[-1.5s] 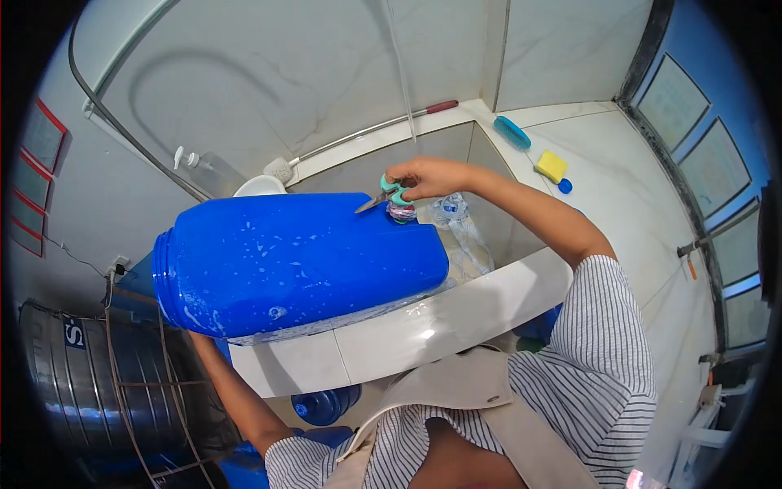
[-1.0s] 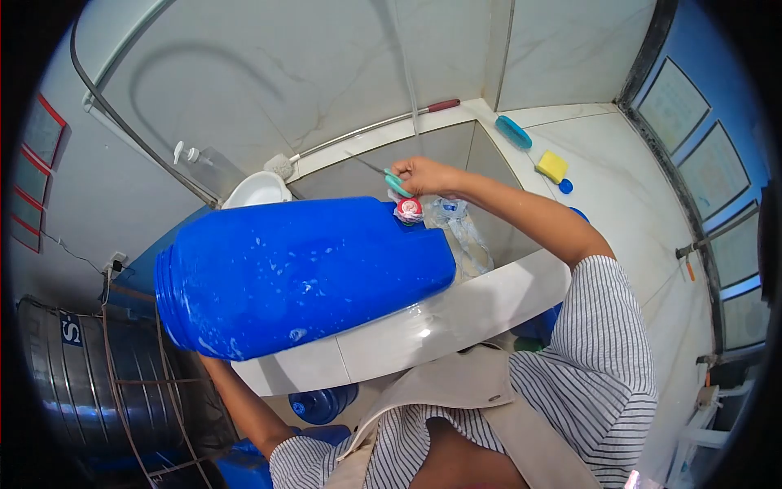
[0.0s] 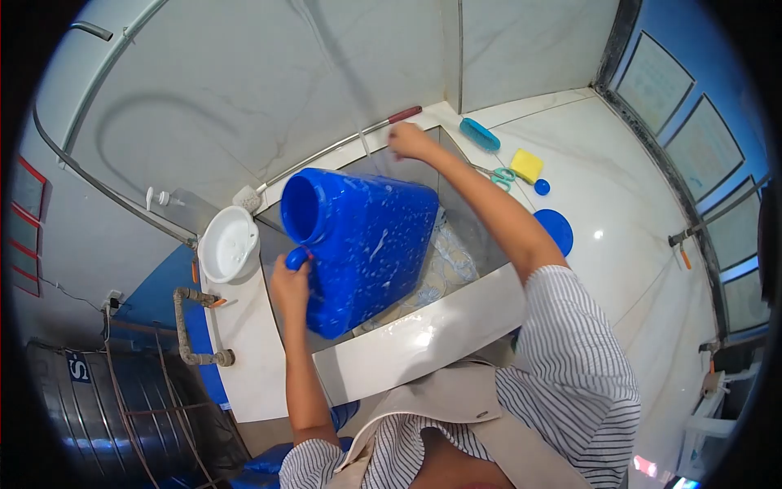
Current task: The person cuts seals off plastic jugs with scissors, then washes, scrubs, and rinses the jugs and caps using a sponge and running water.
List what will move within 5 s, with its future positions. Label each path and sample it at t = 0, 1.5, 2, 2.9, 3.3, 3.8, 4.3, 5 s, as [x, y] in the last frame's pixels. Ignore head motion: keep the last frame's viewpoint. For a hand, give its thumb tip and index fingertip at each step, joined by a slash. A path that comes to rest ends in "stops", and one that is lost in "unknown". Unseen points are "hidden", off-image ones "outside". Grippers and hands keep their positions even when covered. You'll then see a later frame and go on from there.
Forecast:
dark blue plastic jug: [360, 248] [403, 216] [394, 221] [376, 239] [394, 222] [385, 231] [299, 191] [286, 243]
left hand: [306, 261]/[296, 263] [392, 176]/[384, 161] [366, 171]/[364, 167] [348, 227]/[334, 220] [386, 175]/[374, 168] [357, 209]/[359, 217] [271, 276]/[290, 267] [221, 343]/[239, 329]
right hand: [397, 144]/[398, 147] [348, 141]/[344, 149] [354, 146]/[351, 154] [352, 140]/[349, 145] [346, 142]/[341, 147] [371, 200]/[362, 174] [293, 98]/[293, 70] [291, 121]/[317, 110]

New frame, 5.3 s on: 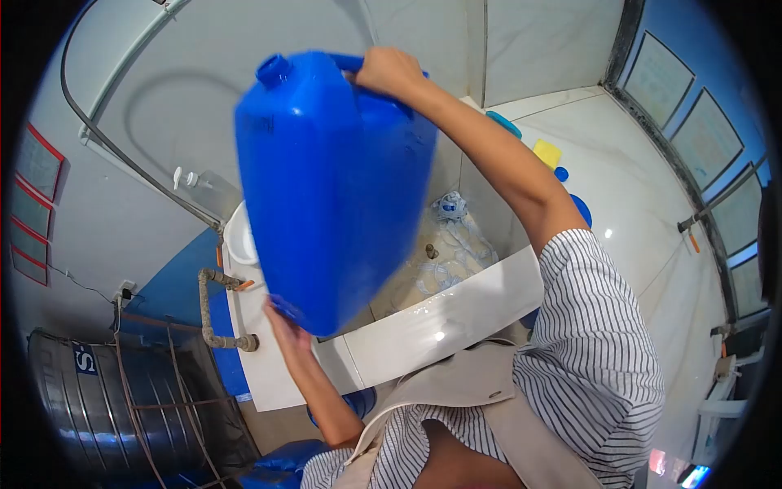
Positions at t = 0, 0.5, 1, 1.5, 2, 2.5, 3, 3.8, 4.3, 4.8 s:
dark blue plastic jug: [332, 189] [351, 206] [349, 203] [409, 162] [382, 176] [417, 215] [417, 209] [415, 212] [374, 199] [314, 191]
left hand: [255, 301]/[271, 287] [263, 305]/[282, 294] [246, 303]/[265, 288] [354, 77]/[331, 60] [243, 160]/[237, 159] [397, 209]/[384, 197] [401, 182]/[385, 184] [398, 168]/[395, 185] [322, 265]/[335, 266] [244, 307]/[267, 290]
right hand: [346, 77]/[365, 71] [362, 95]/[378, 89] [377, 115]/[390, 113] [420, 185]/[410, 186] [462, 135]/[452, 129] [400, 164]/[398, 159] [392, 132]/[387, 139] [402, 170]/[390, 150] [361, 140]/[360, 109] [345, 78]/[364, 72]

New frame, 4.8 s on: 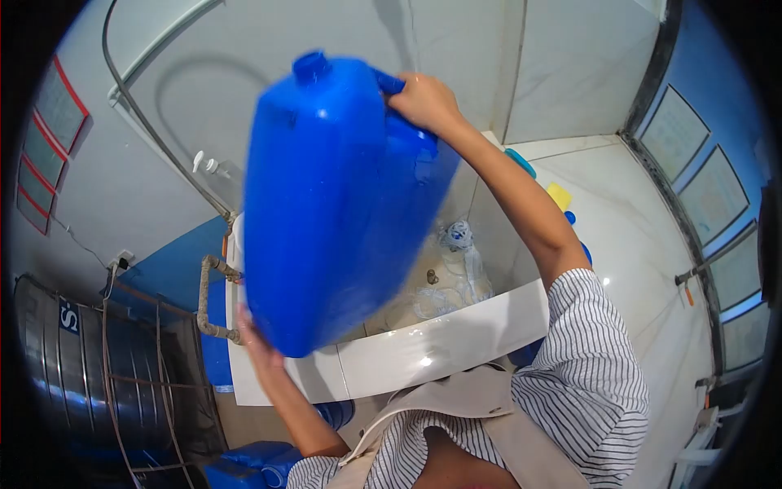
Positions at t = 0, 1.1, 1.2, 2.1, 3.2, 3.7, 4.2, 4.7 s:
dark blue plastic jug: [336, 202] [353, 192] [362, 221] [360, 229] [443, 185] [461, 253] [412, 224] [414, 189]
orange valve lever: [246, 279] [246, 279] [246, 279] [246, 279] [246, 279] [246, 279] [246, 279] [227, 276]
left hand: [247, 301]/[272, 288] [249, 291]/[263, 286] [254, 303]/[269, 297] [253, 305]/[267, 301] [482, 97]/[433, 61] [458, 231]/[443, 198] [224, 276]/[226, 279] [214, 266]/[217, 264]
right hand: [383, 98]/[401, 95] [392, 93]/[409, 96] [394, 115]/[410, 116] [400, 129]/[415, 129] [437, 221]/[430, 213] [475, 205]/[489, 190] [498, 219]/[489, 205] [451, 224]/[441, 215]

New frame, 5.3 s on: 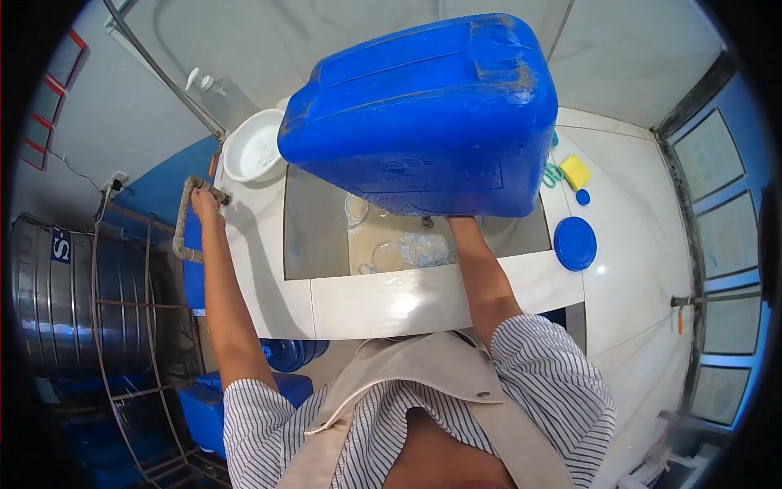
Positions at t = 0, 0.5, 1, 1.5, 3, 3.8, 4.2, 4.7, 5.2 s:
dark blue plastic jug: [422, 120] [431, 104] [436, 139] [474, 224] [474, 221] [462, 223] stops
large blue lid: [574, 243] [574, 243] [574, 243] [574, 243] [574, 167] [427, 114] [440, 110] [439, 111] [433, 108]
small blue cap: [583, 197] [583, 197] [583, 197] [583, 197] [412, 228] hidden hidden hidden hidden
orange valve lever: [208, 196] [227, 199] stops
left hand: [200, 188]/[199, 185] [218, 175]/[225, 173] [230, 189]/[237, 170] [585, 196]/[602, 189] [406, 219]/[402, 206] [422, 213]/[405, 241] [430, 226]/[405, 230] [430, 225]/[405, 221] [431, 230]/[410, 222]
right hand: [456, 169]/[446, 155] [452, 160]/[452, 151] [519, 169]/[513, 159] [493, 202]/[506, 185] [597, 168]/[576, 160] [434, 117]/[434, 115] [436, 136]/[431, 130] [434, 138]/[427, 132] [434, 135]/[424, 126]

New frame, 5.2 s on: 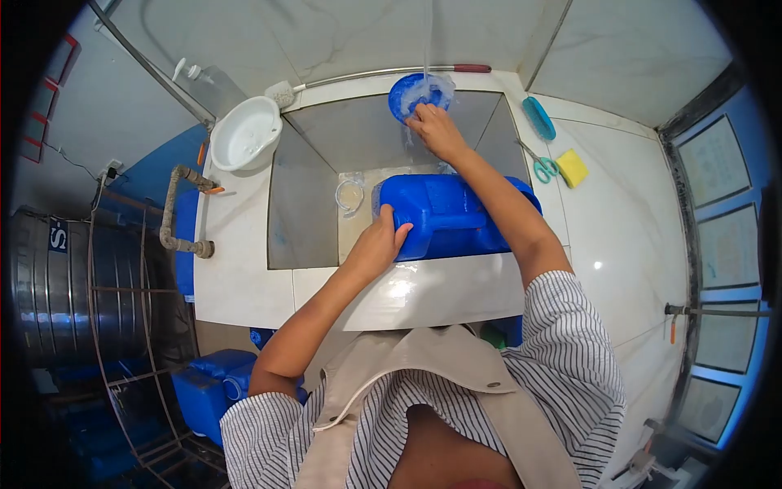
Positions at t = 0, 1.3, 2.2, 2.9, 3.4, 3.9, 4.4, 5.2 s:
dark blue plastic jug: [450, 218] [433, 197] [682, 224] [667, 110] stops
large blue lid: [418, 97] [499, 185] [719, 98] stops
lighter blue jug with sealed lid: hidden hidden hidden hidden [260, 384] [260, 384] [264, 387] [163, 420]
left hand: [411, 225]/[390, 216] [420, 192]/[415, 177] [748, 180]/[742, 159] [432, 161]/[430, 154] [258, 260]/[255, 245] [240, 413]/[238, 412] [259, 395]/[258, 403] outside/[132, 478]
right hand: [421, 125]/[410, 115] [462, 180]/[479, 147] [627, 251]/[682, 275] [648, 118]/[672, 141] [308, 230]/[300, 216] [204, 329]/[198, 308] [206, 333]/[195, 312] [243, 292]/[243, 275]

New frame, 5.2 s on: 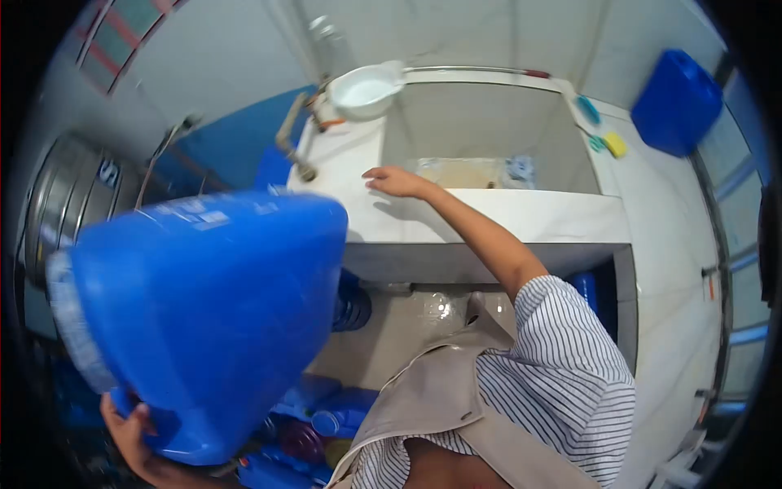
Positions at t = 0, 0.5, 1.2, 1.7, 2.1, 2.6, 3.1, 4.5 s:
teal-handled scissors: [595, 141] [593, 139] [547, 114] [535, 115] [534, 117] [524, 136] [513, 136] [509, 96]
lighter blue jug with sealed lid: [208, 318] [506, 104] [541, 159] [538, 158] [540, 158] [550, 144] stops
small blue cap with plastic seal: hidden hidden [513, 142] [507, 143] [514, 133] [489, 121] [488, 110] [508, 125]
left hand: [142, 400]/[123, 372] [519, 81]/[492, 67] [516, 145]/[513, 127] [500, 140]/[494, 150] [517, 142]/[513, 123] [502, 125]/[491, 116] [493, 114]/[488, 108] [513, 120]/[504, 107]
right hand: [369, 184]/[366, 176] [598, 138]/[599, 140] [550, 118]/[551, 119] [539, 121]/[546, 120] [538, 122]/[546, 122] [524, 124]/[525, 136] [522, 125]/[514, 147] [520, 102]/[524, 92]

